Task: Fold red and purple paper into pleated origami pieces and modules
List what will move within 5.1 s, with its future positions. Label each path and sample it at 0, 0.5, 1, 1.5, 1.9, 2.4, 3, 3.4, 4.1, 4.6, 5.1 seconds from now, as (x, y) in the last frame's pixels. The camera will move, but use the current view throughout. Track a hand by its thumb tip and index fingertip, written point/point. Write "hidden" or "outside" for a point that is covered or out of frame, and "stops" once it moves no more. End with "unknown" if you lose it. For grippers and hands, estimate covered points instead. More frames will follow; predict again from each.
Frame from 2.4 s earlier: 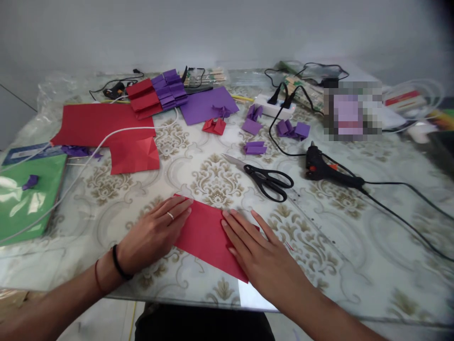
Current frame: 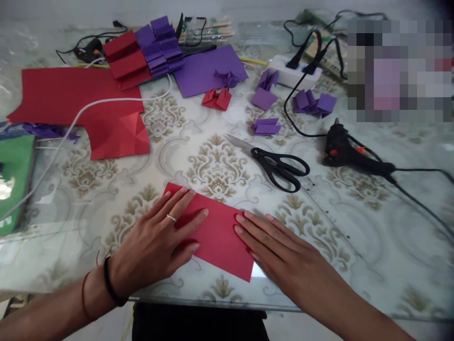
left hand: (197, 241)/(206, 214) (207, 257)/(218, 217) (209, 255)/(219, 217) (209, 256)/(219, 216) (209, 256)/(220, 215) (205, 254)/(212, 214) (202, 251)/(206, 214) (204, 253)/(204, 215) (206, 254)/(204, 220) (200, 243)/(199, 217) (188, 223)/(208, 214)
right hand: (261, 248)/(234, 229) (266, 250)/(241, 232) (281, 254)/(250, 237) (268, 247)/(240, 229) (255, 238)/(226, 220) (251, 233)/(217, 213) (244, 230)/(209, 212) (239, 218)/(201, 203) (201, 196)/(170, 187) (201, 204)/(184, 191) (221, 218)/(208, 203)

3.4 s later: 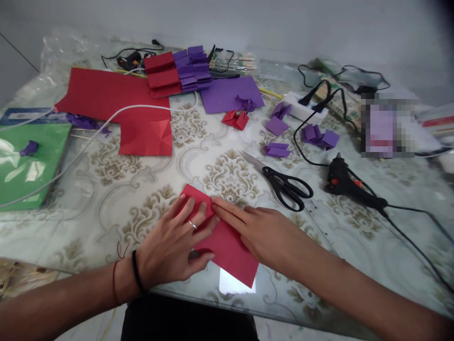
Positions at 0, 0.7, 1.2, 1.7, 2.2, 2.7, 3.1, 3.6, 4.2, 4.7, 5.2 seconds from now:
folded red paper sheet: (219, 233) (217, 233) (218, 235) (219, 233) (219, 232) (218, 232) (223, 246) (230, 235) (225, 234) (221, 235) (219, 235)
left hand: (213, 255)/(217, 219) (215, 255)/(215, 224) (211, 244)/(211, 220) (200, 225)/(219, 219) (206, 238)/(223, 223) (206, 246)/(225, 222) (211, 250)/(219, 233) (208, 257)/(218, 235) (217, 239)/(220, 235) (211, 239)/(224, 236) (209, 239)/(221, 235)
right hand: (248, 227)/(214, 208) (215, 201)/(187, 189) (214, 208)/(199, 194) (232, 224)/(220, 208) (240, 226)/(227, 211) (288, 249)/(266, 238) (250, 272)/(239, 243) (258, 245)/(259, 217) (249, 229)/(236, 219) (239, 257)/(233, 229) (245, 266)/(234, 239)

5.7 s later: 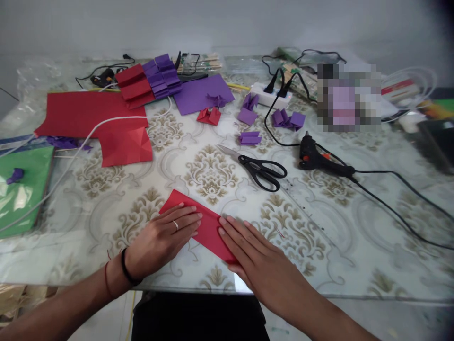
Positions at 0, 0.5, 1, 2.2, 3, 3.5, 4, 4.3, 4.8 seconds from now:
left hand: (192, 232)/(203, 226) (192, 231)/(200, 222) (192, 230)/(199, 220) (204, 234)/(209, 223) (204, 233)/(213, 224) (204, 234)/(212, 224) (204, 234)/(212, 223) (206, 238)/(213, 224) (203, 237)/(216, 227)
right hand: (228, 257)/(217, 230) (231, 255)/(216, 231) (229, 255)/(214, 232) (253, 269)/(233, 246) (233, 247)/(226, 225) (223, 226)/(210, 210) (267, 253)/(251, 235) (265, 251)/(251, 237) (246, 253)/(229, 241)

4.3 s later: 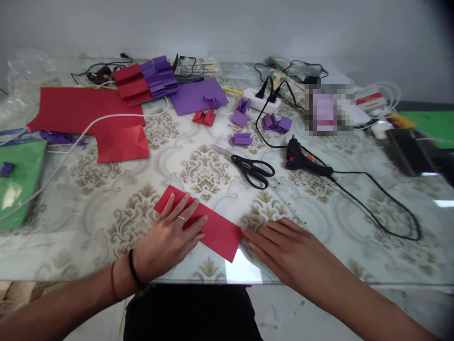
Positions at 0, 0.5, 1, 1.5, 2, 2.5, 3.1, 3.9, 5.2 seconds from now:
left hand: (200, 231)/(207, 218) (197, 231)/(209, 221) (195, 230)/(208, 221) (199, 232)/(208, 214) (194, 234)/(198, 216) (195, 233)/(196, 214) (195, 233)/(195, 214) (195, 234)/(194, 214) (193, 233)/(199, 217)
right hand: (254, 242)/(242, 230) (237, 245)/(222, 235) (240, 244)/(223, 235) (220, 234)/(209, 216) (205, 235)/(195, 215) (202, 237)/(195, 216) (207, 222)/(195, 208) (192, 200)/(175, 192) (259, 235)/(237, 230)

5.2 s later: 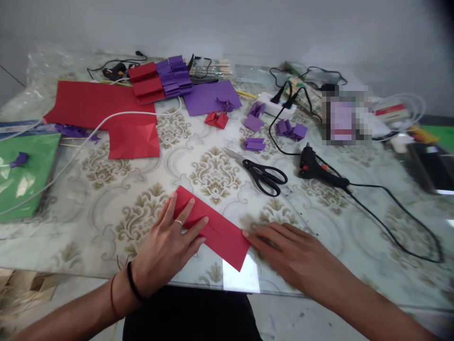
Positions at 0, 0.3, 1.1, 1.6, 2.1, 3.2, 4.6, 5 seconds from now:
folded red paper sheet: (207, 228) (207, 228) (205, 231) (212, 219) (208, 233) (211, 236) (217, 222) (218, 223)
left hand: (202, 236)/(208, 220) (204, 233)/(208, 221) (204, 226)/(221, 206) (225, 207)/(219, 211) (222, 206)/(221, 214) (224, 206)/(213, 222) (209, 186)/(210, 191) (201, 176)/(198, 205)
right hand: (270, 244)/(246, 237) (251, 249)/(233, 236) (252, 233)/(245, 214) (234, 179)/(239, 196) (221, 193)/(228, 209) (219, 192)/(222, 206) (205, 203)/(214, 217) unknown

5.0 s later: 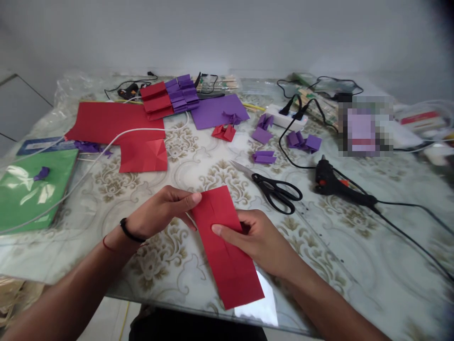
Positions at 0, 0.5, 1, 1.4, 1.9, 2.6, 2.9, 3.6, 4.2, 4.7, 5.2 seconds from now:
folded red paper sheet: (226, 246) (227, 238) (230, 225) (232, 219) (258, 193) (210, 240) stops
left hand: (208, 196)/(204, 224) (216, 210)/(205, 227) (228, 233)/(214, 244) (228, 236)/(219, 242) (214, 221)/(205, 221) (198, 246)/(215, 232) (196, 248)/(213, 234) (201, 252)/(217, 240) (209, 249)/(219, 231) (210, 250)/(217, 234) (210, 249)/(216, 235)

